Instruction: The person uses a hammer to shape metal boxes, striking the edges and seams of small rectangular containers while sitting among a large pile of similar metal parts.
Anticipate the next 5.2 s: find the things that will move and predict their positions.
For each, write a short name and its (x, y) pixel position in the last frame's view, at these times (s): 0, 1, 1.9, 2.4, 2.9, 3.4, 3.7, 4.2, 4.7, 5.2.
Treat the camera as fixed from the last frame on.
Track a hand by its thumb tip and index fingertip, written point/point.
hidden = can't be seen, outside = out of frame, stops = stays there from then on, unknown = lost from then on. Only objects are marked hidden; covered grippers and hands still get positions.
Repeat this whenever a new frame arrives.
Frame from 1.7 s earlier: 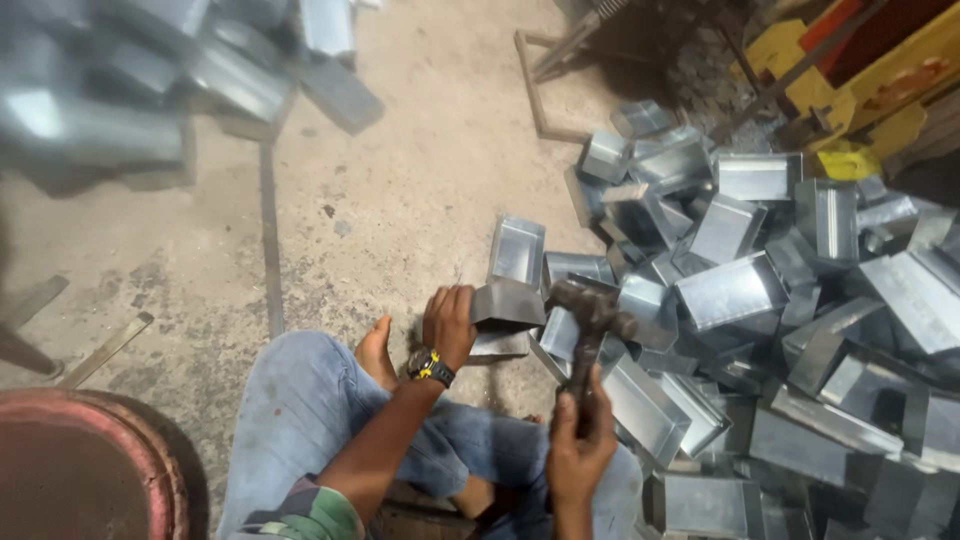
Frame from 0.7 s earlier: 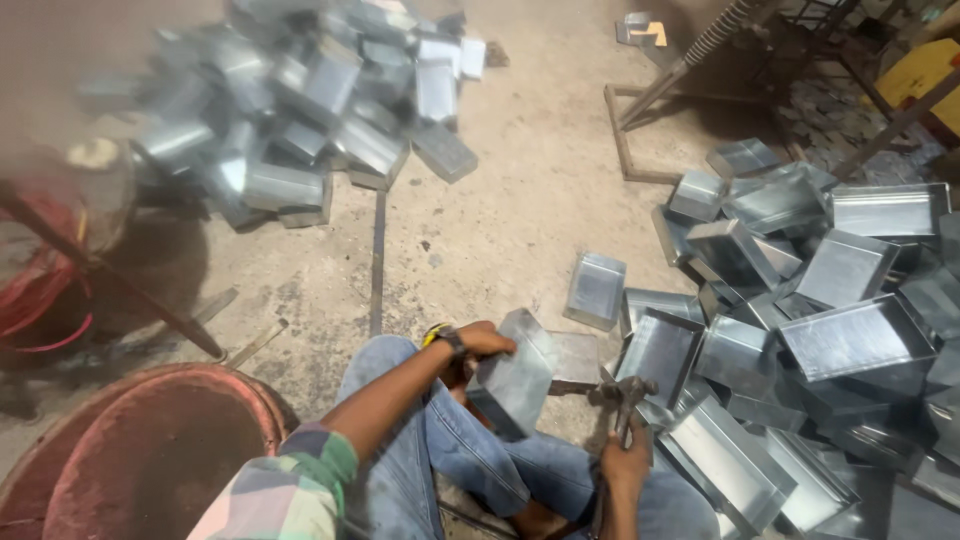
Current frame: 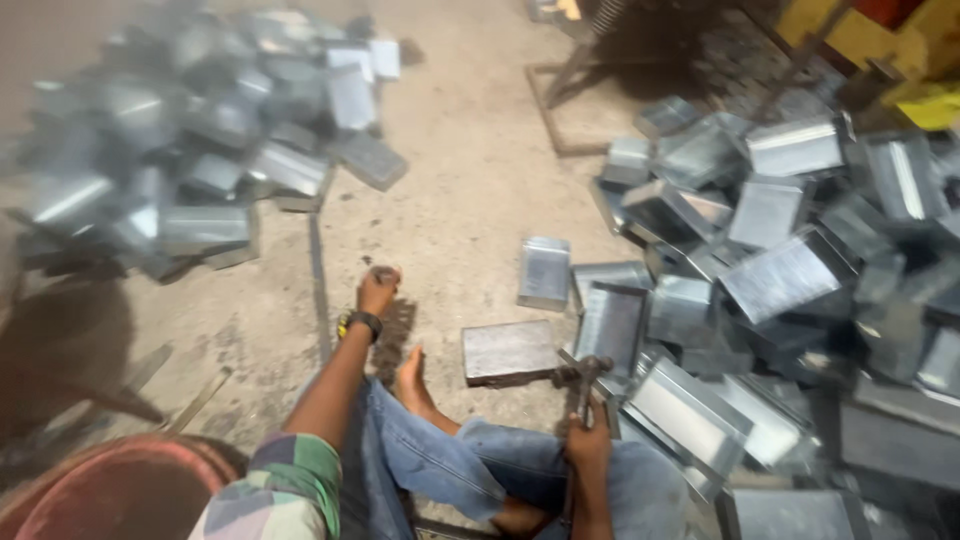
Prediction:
ball-peen hammer: (585, 386) (574, 391) (589, 383) (589, 389) (636, 360) (621, 336) (570, 334) (621, 357) (618, 344) (641, 344)
rectangular sheet-metal box: (545, 273) (516, 280) (518, 343) (522, 346) (525, 325) (517, 352) (515, 347) (542, 357) (522, 322) (511, 349)
left hand: (400, 266)/(397, 272) (504, 305)/(507, 296) (486, 351)/(462, 340) (482, 339)/(475, 336) (533, 328)/(515, 284) (520, 361)/(512, 306) (519, 358)/(514, 304) (520, 361)/(526, 319) (521, 335)/(511, 284) (515, 365)/(506, 307)
right hand: (575, 414)/(589, 393) (563, 419)/(583, 401) (576, 420)/(591, 400) (578, 426)/(595, 406) (608, 416)/(636, 391) (603, 400)/(625, 374) (572, 381)/(583, 351) (605, 398)/(625, 375) (595, 397)/(615, 374) (607, 397)/(630, 375)

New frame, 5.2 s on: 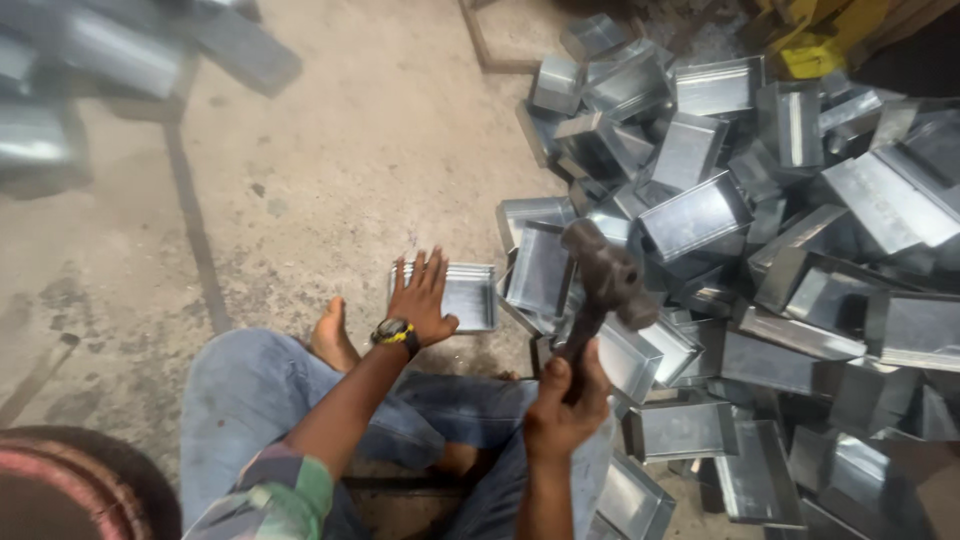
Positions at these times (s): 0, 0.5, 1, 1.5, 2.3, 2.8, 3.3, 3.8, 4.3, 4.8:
ball-peen hammer: (597, 305) (552, 304) (611, 307) (589, 293) (500, 282) (535, 297) (497, 289) (535, 273) (532, 292) (525, 290)
rectangular sheet-metal box: (446, 297) (450, 296) (449, 287) (455, 288) (503, 286) (500, 281) (486, 279) (459, 280) (457, 290) (455, 281)
left hand: (451, 314)/(440, 252) (439, 265)/(441, 261) (460, 295)/(457, 269) (448, 283)/(455, 268) (454, 296)/(453, 279) (456, 300)/(446, 278) (443, 292)/(438, 269) (419, 289)/(419, 267) stops
right hand: (561, 358)/(585, 336) (537, 348)/(554, 328) (579, 371)/(606, 346) (569, 358)/(586, 332) (523, 364)/(531, 326) (524, 359)/(539, 328) (505, 355)/(516, 318) (547, 342)/(559, 305) (535, 345)/(548, 309) (523, 357)/(540, 323)

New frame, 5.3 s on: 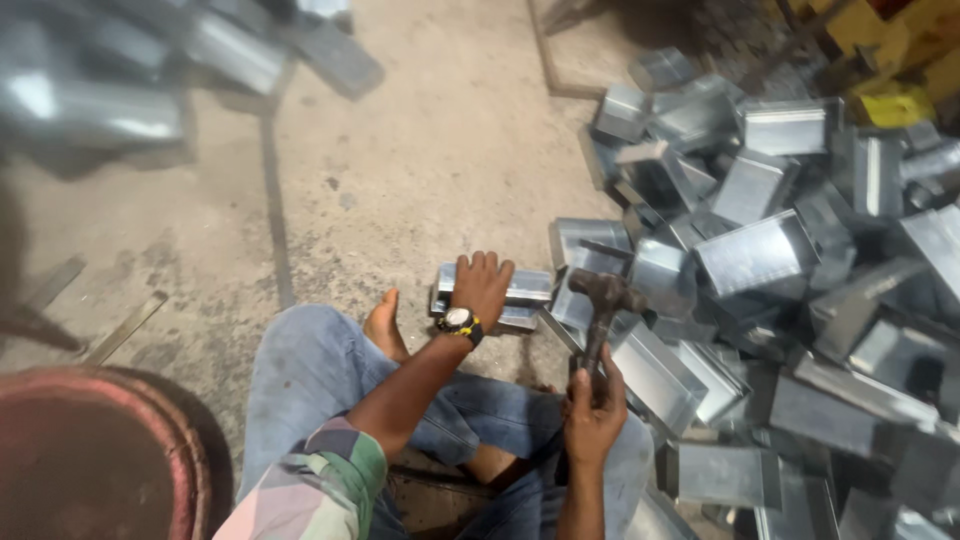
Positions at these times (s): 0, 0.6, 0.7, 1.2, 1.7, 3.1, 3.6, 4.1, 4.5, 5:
ball-peen hammer: (602, 315) (624, 312) (641, 312) (600, 310) (666, 307) (561, 338) (562, 344) (596, 352) (597, 349) (603, 341)
rectangular sheet-metal box: (495, 294) (478, 283) (490, 289) (503, 286) (475, 295) (453, 281) outside stops
rectangular sheet-metal box: (586, 280) (586, 280) (586, 280) (586, 280) (586, 280) (586, 280) (586, 280) (586, 280) (588, 295) (505, 301)
left hand: (499, 282)/(506, 266) (476, 269)/(479, 262) (493, 270)/(494, 266) (462, 290)/(458, 268) (481, 288)/(485, 275) (438, 255)/(436, 268) (361, 108)/(333, 76) (565, 297)/(554, 269) (561, 281)/(555, 279) (490, 261)/(490, 259)
right hand: (581, 374)/(605, 349) (600, 378)/(628, 349) (614, 375)/(645, 346) (574, 378)/(604, 344) (613, 375)/(652, 347) (551, 358)/(567, 346) (543, 362)/(558, 350) (569, 383)/(593, 373) (572, 380)/(597, 368) (582, 376)/(605, 359)

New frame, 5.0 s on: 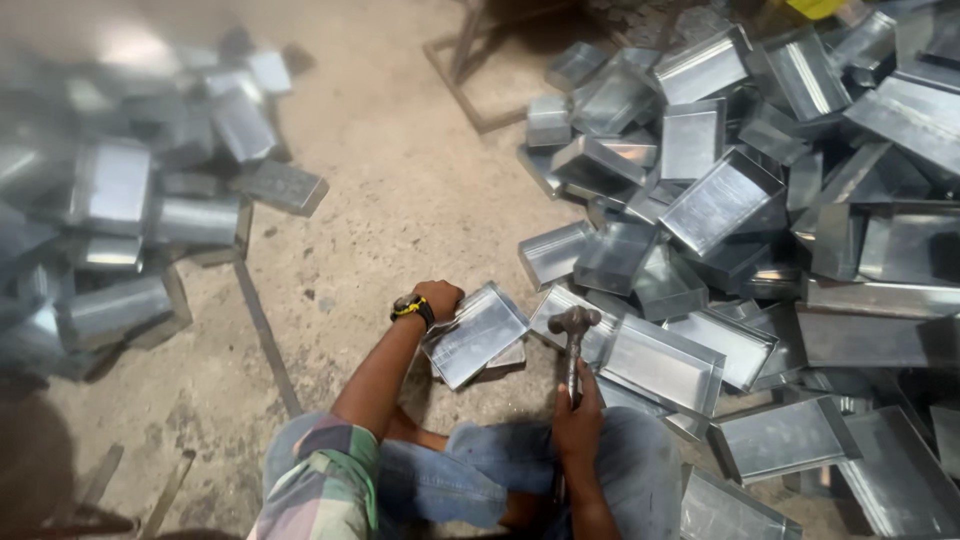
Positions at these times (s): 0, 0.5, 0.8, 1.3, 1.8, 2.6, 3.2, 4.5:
ball-peen hammer: (573, 341) (573, 322) (563, 322) (576, 300) (569, 324) (536, 328) (536, 308) (659, 327)
rectangular sheet-metal box: (475, 334) (476, 305) (474, 302) (475, 340) (481, 342) (472, 305) (478, 332) (476, 325)
left hand: (453, 301)/(455, 299) (485, 310)/(452, 276) (482, 312)/(454, 274) (479, 359)/(454, 305) (457, 312)/(455, 297) (497, 320)/(469, 272) (501, 353)/(478, 303) (437, 334)/(412, 306)
right hand: (564, 383)/(583, 357) (560, 386)/(580, 354) (550, 373)/(567, 346) (556, 364)/(573, 339) (567, 370)/(579, 347) (547, 372)/(555, 349) (541, 354)/(548, 330) (623, 397)/(653, 371)

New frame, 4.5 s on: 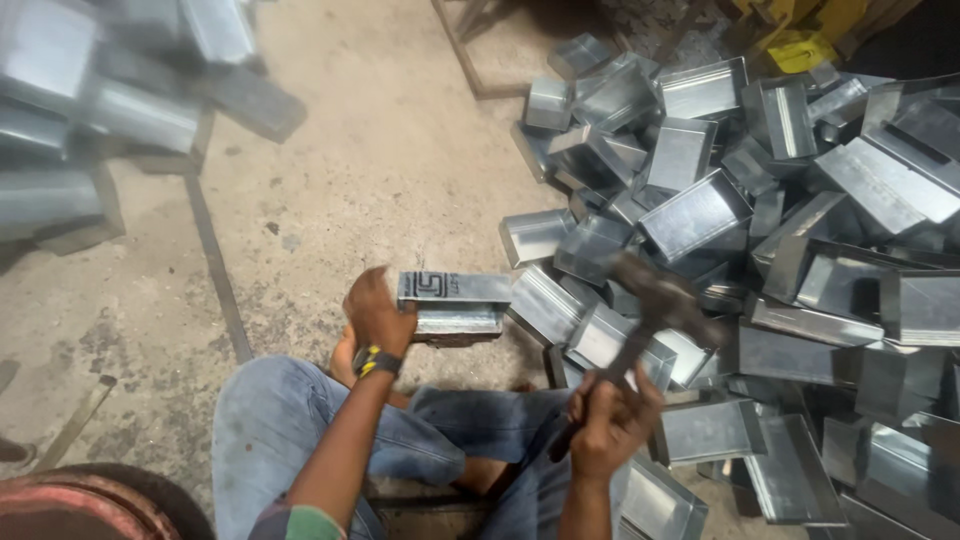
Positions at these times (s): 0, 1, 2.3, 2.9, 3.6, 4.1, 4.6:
ball-peen hammer: (648, 326) (445, 312) (621, 285) (533, 303) (513, 308) (532, 311) (567, 276)
rectangular sheet-metal box: (454, 300) (485, 298) (443, 305) (439, 306) (441, 307) (442, 305) (482, 299)
left hand: (412, 303)/(391, 271) (430, 317)/(417, 288) (440, 293)/(441, 282) (441, 301)/(437, 282) (441, 299)/(441, 279) (393, 303)/(386, 268) (425, 316)/(416, 295)
right hand: (605, 385)/(637, 365) (463, 361)/(471, 333) (593, 360)/(622, 328) (531, 362)/(545, 333) (511, 358)/(521, 333) (529, 362)/(543, 337) (498, 334)/(518, 322)

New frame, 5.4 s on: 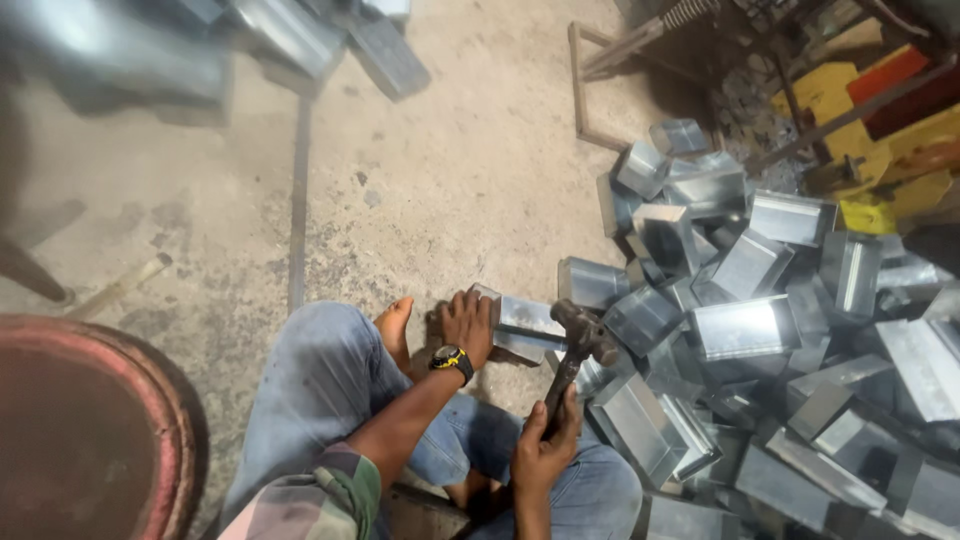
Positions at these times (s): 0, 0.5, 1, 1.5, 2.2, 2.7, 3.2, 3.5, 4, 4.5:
ball-peen hammer: (574, 355) (574, 361) (601, 388) (614, 400) (620, 407) (633, 386) (600, 379) (666, 387) (599, 366) (604, 387)
rectangular sheet-metal box: (537, 328) (509, 325) hidden hidden hidden hidden hidden hidden hidden hidden
rectangular sheet-metal box: (642, 320) (642, 320) (642, 320) (642, 320) (545, 313) (536, 323) (533, 316) (530, 338) (527, 344) (525, 346)
left hand: (483, 325)/(483, 307) (472, 340)/(458, 336) (429, 91)/(393, 65) (594, 337)/(613, 303) (557, 360)/(560, 351) (541, 323)/(540, 276) (533, 326)/(536, 275) (526, 351)/(532, 294) (529, 356)/(534, 301) (531, 311)/(527, 306)
right hand: (540, 408)/(567, 389) (550, 407)/(572, 389) (567, 426)/(594, 415) (577, 429)/(600, 424) (582, 431)/(611, 429) (596, 433)/(620, 415) (583, 425)/(605, 400) (624, 442)/(656, 423) (581, 416)/(605, 397) (580, 431)/(600, 416)

